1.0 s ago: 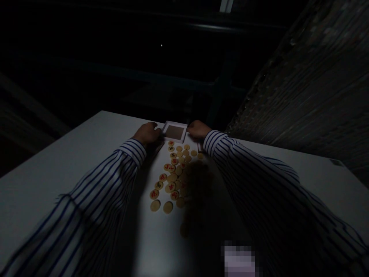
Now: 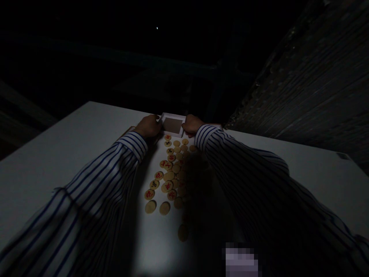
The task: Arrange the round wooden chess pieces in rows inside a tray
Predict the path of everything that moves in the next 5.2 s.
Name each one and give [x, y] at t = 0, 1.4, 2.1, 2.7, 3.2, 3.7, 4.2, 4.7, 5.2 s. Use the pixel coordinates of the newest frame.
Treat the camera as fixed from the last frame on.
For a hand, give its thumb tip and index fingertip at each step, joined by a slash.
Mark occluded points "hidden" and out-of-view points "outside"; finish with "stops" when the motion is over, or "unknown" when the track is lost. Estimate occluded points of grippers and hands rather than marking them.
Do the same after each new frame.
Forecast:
white square tray with brown base: [172, 125] [172, 115] [174, 114] [177, 112] [183, 115] [197, 117] [223, 123] [249, 130] [283, 144]
left hand: [163, 123]/[159, 119] [156, 117]/[155, 108] [156, 117]/[155, 110] unknown

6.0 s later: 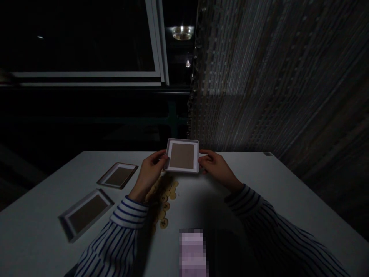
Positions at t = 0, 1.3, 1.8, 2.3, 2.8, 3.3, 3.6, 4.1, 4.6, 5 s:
white square tray with brown base: [182, 155] [198, 161] [202, 164] [205, 169] [206, 171] [204, 175] [205, 176] [205, 179] [205, 180] [206, 182]
left hand: [168, 156]/[167, 151] [184, 158]/[182, 152] [188, 162]/[186, 156] [192, 167]/[189, 158] [193, 170]/[191, 161] [192, 171]/[192, 163] [193, 173]/[192, 165] [194, 175]/[195, 171] [194, 177]/[196, 174] [194, 177]/[197, 176]
right hand: [199, 160]/[198, 152] [217, 165]/[214, 157] [222, 168]/[218, 158] [225, 173]/[220, 160] [225, 175]/[219, 161] [223, 177]/[216, 164] [223, 178]/[215, 166] [222, 180]/[215, 168] [222, 182]/[215, 170] [222, 183]/[216, 171]

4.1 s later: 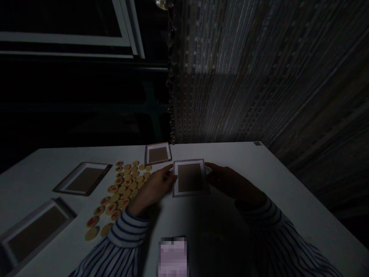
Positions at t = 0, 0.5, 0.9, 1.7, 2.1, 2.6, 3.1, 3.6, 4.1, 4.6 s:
white square tray with brown base: [190, 178] [191, 179] [192, 180] [191, 182] [191, 185] [191, 186] stops
right hand: [209, 179]/[202, 164] [209, 181]/[202, 166] [209, 181]/[203, 167] [207, 183]/[203, 171] [207, 185]/[202, 174] [205, 187]/[201, 178] [205, 186]/[203, 182] [211, 188]/[206, 173] [212, 204]/[208, 183] unknown

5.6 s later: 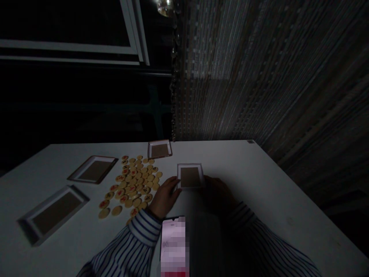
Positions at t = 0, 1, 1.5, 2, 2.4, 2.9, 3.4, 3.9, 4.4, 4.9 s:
left hand: [180, 189]/[181, 180] [180, 189]/[181, 179] [180, 189]/[180, 179] [178, 189]/[178, 180] [178, 191]/[181, 182] [173, 185]/[172, 176] [143, 185]/[141, 175] [127, 186]/[129, 177] [128, 189]/[129, 181] [127, 196]/[131, 187]
right hand: [203, 187]/[201, 178] [203, 187]/[201, 177] [204, 188]/[202, 178] [206, 189]/[203, 177] [206, 188]/[203, 177] [211, 183]/[210, 173] [219, 173]/[219, 166] [212, 172]/[210, 165] [196, 172]/[194, 167] [181, 180]/[178, 175]

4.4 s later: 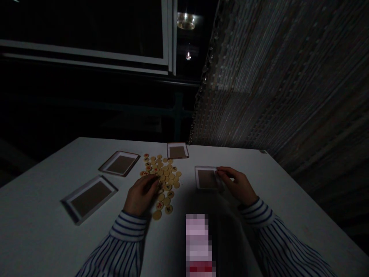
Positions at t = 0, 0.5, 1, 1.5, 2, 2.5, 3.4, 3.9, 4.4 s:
round wooden chess piece with black character: [169, 209] [169, 209] [169, 209] [169, 209] [169, 209] [169, 209] [169, 208] [169, 206] [171, 201]
left hand: [158, 183]/[157, 176] [158, 189]/[159, 182] [165, 209]/[164, 201] [165, 210]/[164, 202] [169, 214]/[165, 207] [169, 212]/[165, 206] [168, 212]/[167, 204] [168, 211]/[167, 202] [169, 206]/[169, 197]
right hand: [220, 174]/[217, 170] [206, 180]/[201, 175] [187, 192]/[184, 190] [177, 196]/[174, 199] [180, 197]/[175, 198] [179, 197]/[175, 198] [179, 199]/[174, 198] [178, 198]/[175, 198] [181, 194]/[177, 193]

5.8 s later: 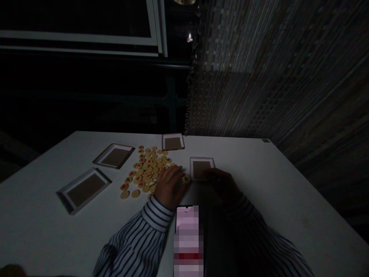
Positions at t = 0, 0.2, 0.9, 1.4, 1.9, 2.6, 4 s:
round wooden chess piece with black character: [186, 179] [189, 177] [192, 178] [194, 181] [193, 182] [191, 181] [208, 175]
left hand: [185, 183]/[185, 174] [188, 181]/[188, 173] [193, 182]/[192, 174] [194, 184]/[193, 176] [194, 185]/[193, 176] [191, 185]/[190, 176] [208, 178]/[209, 172]
right hand: [207, 175]/[203, 173] [210, 174]/[206, 172] [218, 172]/[216, 168] [217, 173]/[215, 171] [217, 175]/[214, 172] [215, 177]/[213, 175] [211, 175]/[207, 174]

